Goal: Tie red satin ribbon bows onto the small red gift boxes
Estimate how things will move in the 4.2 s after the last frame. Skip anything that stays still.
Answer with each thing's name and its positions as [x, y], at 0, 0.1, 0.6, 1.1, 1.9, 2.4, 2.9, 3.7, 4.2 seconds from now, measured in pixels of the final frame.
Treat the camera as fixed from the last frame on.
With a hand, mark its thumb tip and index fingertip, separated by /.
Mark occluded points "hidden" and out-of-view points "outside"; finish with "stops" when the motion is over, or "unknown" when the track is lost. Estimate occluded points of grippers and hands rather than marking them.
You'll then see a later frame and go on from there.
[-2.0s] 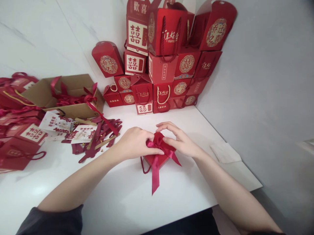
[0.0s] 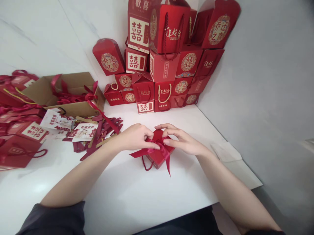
small red gift box with cord handle: [158, 149] [159, 150] [158, 148] [157, 146] [156, 146] [157, 147] [158, 145] [158, 144] [157, 140]
red satin ribbon bow: [158, 144] [157, 144] [158, 143] [157, 141] [155, 140] [156, 142] [157, 141] [159, 137] [160, 136]
left hand: [160, 148]/[144, 144] [159, 151]/[144, 145] [154, 150]/[141, 142] [153, 137]/[140, 140] [151, 136]/[140, 142] [152, 139]/[142, 144] [156, 137]/[143, 143] [155, 134]/[143, 139] [159, 137]/[142, 139]
right hand: [164, 142]/[164, 145] [164, 139]/[167, 145] [165, 138]/[170, 145] [167, 136]/[172, 143] [167, 137]/[173, 142] [167, 136]/[173, 142] [166, 141]/[170, 142] [175, 137]/[180, 136] [145, 163]/[145, 159]

